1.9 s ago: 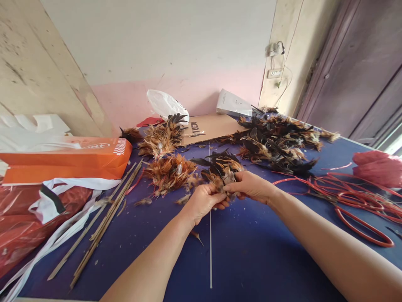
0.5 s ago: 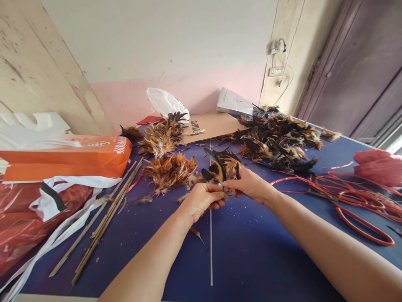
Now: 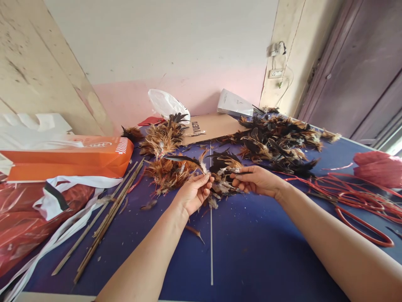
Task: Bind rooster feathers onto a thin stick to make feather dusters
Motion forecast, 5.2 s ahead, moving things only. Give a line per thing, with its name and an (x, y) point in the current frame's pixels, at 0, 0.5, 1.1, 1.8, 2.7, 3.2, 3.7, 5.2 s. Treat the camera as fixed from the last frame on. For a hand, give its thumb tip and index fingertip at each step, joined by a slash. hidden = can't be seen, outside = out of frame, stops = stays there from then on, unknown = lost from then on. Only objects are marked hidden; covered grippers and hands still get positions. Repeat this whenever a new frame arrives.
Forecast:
bunch of black and brown rooster feathers: (196, 164) (199, 164) (216, 172) (216, 172) (219, 174) (208, 167) (211, 171) (195, 160)
left hand: (209, 177)/(209, 176) (214, 177)/(213, 177) (224, 187)/(225, 188) (226, 189)/(226, 193) (228, 194)/(227, 198) (217, 179)/(219, 177) (220, 181)/(220, 183) (205, 171)/(206, 169)
right hand: (237, 178)/(233, 176) (234, 178)/(233, 179) (230, 184)/(227, 185) (231, 189)/(229, 192) (229, 187)/(227, 187) (219, 187)/(216, 189) (222, 187)/(226, 188) (239, 182)/(238, 185)

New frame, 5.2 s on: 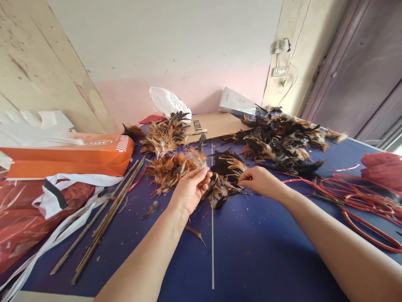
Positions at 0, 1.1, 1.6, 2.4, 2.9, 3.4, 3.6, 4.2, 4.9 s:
bunch of black and brown rooster feathers: (197, 159) (217, 172) (218, 173) (203, 167) (216, 170) (217, 168) (219, 170) (207, 166) (181, 159)
left hand: (207, 171)/(207, 169) (223, 184)/(225, 183) (224, 184)/(226, 185) (215, 179)/(216, 177) (222, 183)/(224, 181) (222, 183)/(225, 183) (226, 187)/(228, 187) (217, 182)/(219, 182) (192, 167)/(192, 164)
right hand: (241, 183)/(241, 186) (236, 168)/(239, 171) (228, 173)/(231, 176) (230, 173)/(232, 178) (227, 184)/(227, 187) (226, 178)/(228, 182) (226, 179)/(230, 184) (229, 176)/(232, 180) (227, 188)/(228, 191)

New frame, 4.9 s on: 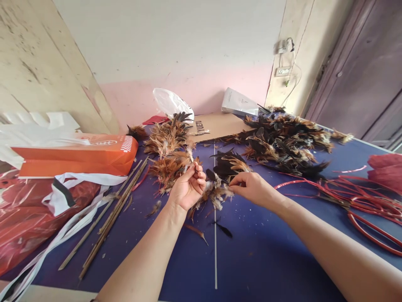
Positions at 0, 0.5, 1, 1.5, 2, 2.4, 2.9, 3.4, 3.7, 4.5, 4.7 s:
bunch of black and brown rooster feathers: (184, 159) (187, 160) (209, 169) (213, 168) (217, 167) (218, 167) (182, 156) (189, 160) (182, 158) (189, 160) (189, 160)
left hand: (196, 167)/(196, 164) (199, 168)/(199, 166) (221, 180)/(223, 178) (223, 180)/(224, 178) (224, 181)/(225, 179) (228, 183)/(228, 184) (196, 166)/(196, 165) (202, 169)/(202, 168) (196, 166)/(196, 165) (202, 169)/(202, 167) (202, 170)/(203, 168)
right hand: (230, 188)/(231, 191) (240, 183)/(246, 188) (231, 173)/(234, 178) (226, 177)/(226, 179) (228, 178)/(227, 178) (227, 178)/(229, 180) (242, 183)/(237, 183) (241, 182)/(238, 183) (242, 184)/(240, 188) (243, 182)/(242, 183) (241, 182)/(240, 182)

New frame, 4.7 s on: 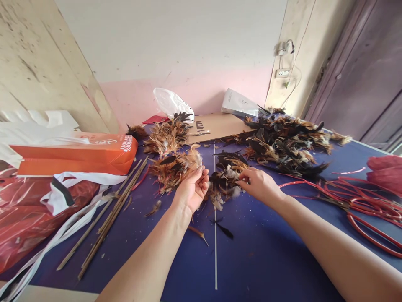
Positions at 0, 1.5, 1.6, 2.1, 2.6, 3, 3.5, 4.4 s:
bunch of black and brown rooster feathers: (190, 159) (219, 166) (218, 165) (199, 162) (198, 162) (204, 166) (211, 161) (214, 163)
left hand: (203, 170)/(203, 168) (231, 188)/(232, 189) (229, 185)/(230, 187) (217, 175)/(217, 175) (216, 175)/(216, 175) (221, 179)/(222, 179) (226, 181)/(225, 181) (228, 182)/(228, 183)
right hand: (241, 182)/(240, 183) (230, 181)/(231, 184) (234, 175)/(235, 179) (249, 184)/(248, 185) (247, 178)/(248, 181) (239, 174)/(242, 176) (228, 180)/(230, 182) (227, 180)/(226, 181)

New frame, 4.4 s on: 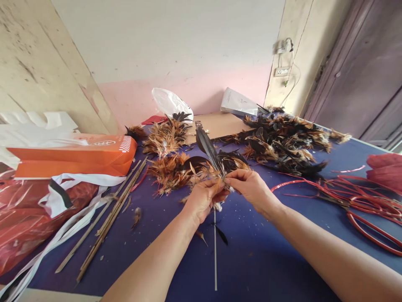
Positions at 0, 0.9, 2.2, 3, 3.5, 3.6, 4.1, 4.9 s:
bunch of black and brown rooster feathers: (212, 163) (204, 165) (222, 162) (217, 148) (140, 125) (129, 123) (114, 128) (214, 154)
short red plastic tying strip: (140, 180) (140, 180) (140, 180) (140, 180) (140, 180) (140, 180) (166, 189) (217, 206)
left hand: (227, 182)/(227, 183) (220, 179)/(220, 178) (231, 190)/(230, 192) (220, 180)/(226, 186) (166, 175)/(173, 175) (153, 176)/(160, 176) (151, 168)/(154, 165) (219, 178)/(223, 181)
right hand: (226, 180)/(225, 181) (225, 191)/(217, 179) (229, 182)/(231, 186) (225, 174)/(223, 179) (179, 173)/(176, 177) (172, 173)/(167, 177) (177, 170)/(181, 176) (222, 183)/(226, 189)

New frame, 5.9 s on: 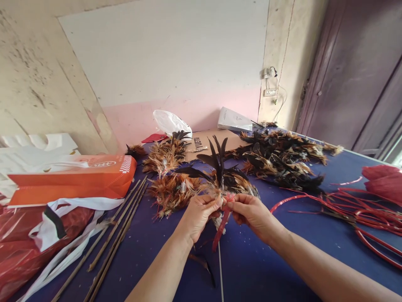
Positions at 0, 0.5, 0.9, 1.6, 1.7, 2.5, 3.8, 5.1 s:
bunch of black and brown rooster feathers: (217, 174) (217, 174) (224, 175) (218, 172) (203, 170) (206, 170) (230, 178) (221, 180)
short red plastic tying strip: (221, 226) (222, 227) (222, 230) (224, 226) (224, 215) (274, 246) (229, 272) (228, 272)
left hand: (224, 199)/(228, 200) (224, 200)/(228, 201) (227, 202)/(229, 201) (224, 200)/(227, 202) (216, 194)/(218, 194) (218, 195)/(220, 192) (233, 206)/(233, 209) (227, 204)/(230, 205)
right hand: (229, 202)/(233, 208) (228, 204)/(233, 210) (228, 206)/(234, 211) (232, 203)/(236, 208) (238, 197)/(238, 198) (248, 194)/(244, 191) (241, 210)/(237, 213) (241, 205)/(241, 211)

